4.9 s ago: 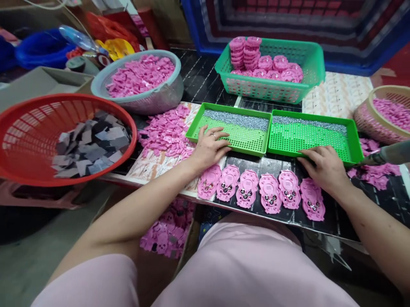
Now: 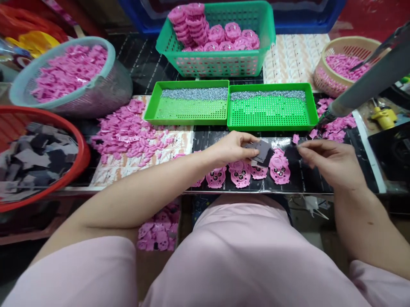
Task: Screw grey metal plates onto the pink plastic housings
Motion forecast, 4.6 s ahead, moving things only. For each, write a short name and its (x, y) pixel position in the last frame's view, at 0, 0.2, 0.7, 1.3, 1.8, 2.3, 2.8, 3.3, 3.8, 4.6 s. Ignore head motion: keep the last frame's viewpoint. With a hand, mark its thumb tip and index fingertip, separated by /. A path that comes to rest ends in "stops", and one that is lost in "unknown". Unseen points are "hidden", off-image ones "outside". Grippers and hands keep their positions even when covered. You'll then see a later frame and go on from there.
pink plastic housing: (240, 173) (240, 173) (240, 173) (240, 173) (240, 173) (240, 173) (240, 173) (240, 173) (238, 173) (236, 160)
stack of grey metal plates: (259, 152) (258, 156) (260, 160) (237, 157) (240, 159) (235, 160) (216, 153) (220, 164) (203, 163) (189, 170)
grey metal plate: (300, 148) (283, 168) (280, 172) stops
grey metal plate: hidden hidden (272, 155) (257, 168) stops
grey metal plate: hidden hidden hidden hidden hidden (253, 151) (256, 165) (245, 174) stops
left hand: (260, 154)/(263, 148) (258, 156)/(260, 151) (263, 161)/(263, 158) (237, 154)/(238, 151) (239, 156)/(241, 152) (236, 158)/(239, 153) (212, 154)/(213, 147) (218, 165)/(223, 158) (200, 164)/(205, 155) (186, 171)/(192, 162)
right hand: (296, 150)/(297, 148) (289, 163)/(288, 162) (275, 156)/(276, 153) (268, 168)/(261, 172) (265, 168)/(258, 161) (244, 155)/(250, 148) (256, 172)/(250, 171) (242, 178)/(236, 172) (239, 170)/(231, 171) (227, 175)/(215, 168)

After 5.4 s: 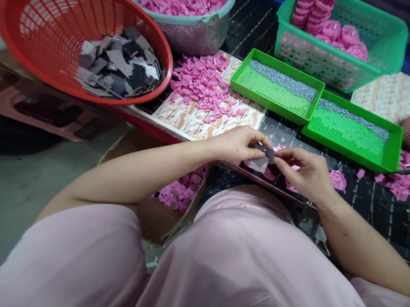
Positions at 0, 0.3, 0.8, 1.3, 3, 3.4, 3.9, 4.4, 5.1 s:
pink plastic housing: (319, 169) (319, 169) (319, 169) (319, 169) (319, 172) (315, 183) stops
pink plastic housing: (337, 181) (337, 181) (337, 181) (337, 181) (337, 181) (336, 186) (345, 175) (352, 172) (348, 172)
stack of grey metal plates: (260, 156) (243, 143) (247, 146) (79, 29) hidden hidden hidden hidden hidden
grey metal plate: hidden (337, 194) (337, 194) (337, 194) (337, 194) (336, 191) (345, 179) (351, 175) (346, 177)
grey metal plate: (270, 154) (263, 156) (252, 159) (252, 159) (252, 159) (252, 159) hidden hidden hidden
grey metal plate: hidden hidden (251, 151) (233, 155) (238, 145) (238, 145) hidden hidden hidden
left hand: (260, 154)/(270, 151) (247, 141)/(254, 136) (250, 141)/(259, 137) (82, 30)/(85, 11) (304, 192)/(318, 177) (328, 202)/(339, 181) (338, 188)/(347, 171) (349, 179)/(346, 170) (341, 181)/(336, 170)
right hand: (277, 159)/(276, 155) (270, 164)/(265, 158) (261, 164)/(255, 160) (241, 155)/(236, 151) outside outside outside outside outside

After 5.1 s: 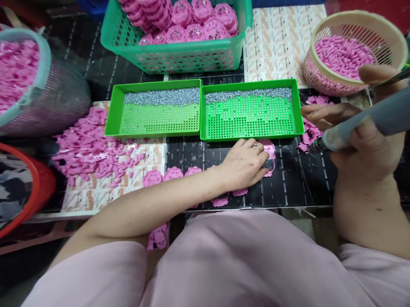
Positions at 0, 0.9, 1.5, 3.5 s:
grey electric screwdriver: (373, 121) (362, 125) (357, 127) (338, 110)
left hand: (268, 170)/(262, 158) (269, 170)/(264, 162) (268, 169)/(263, 162) (261, 162)/(262, 162)
right hand: (355, 127)/(364, 76) (345, 128)/(359, 81) (338, 130)/(356, 92) (379, 64)/(317, 124)

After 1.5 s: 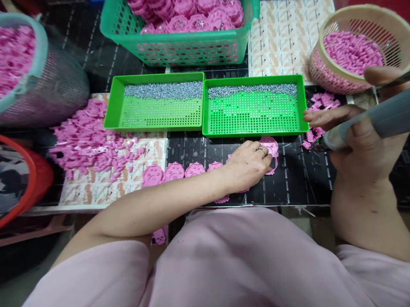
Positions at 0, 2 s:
grey electric screwdriver: (373, 122) (354, 103)
left hand: (270, 166)/(265, 159) (264, 160)/(264, 160)

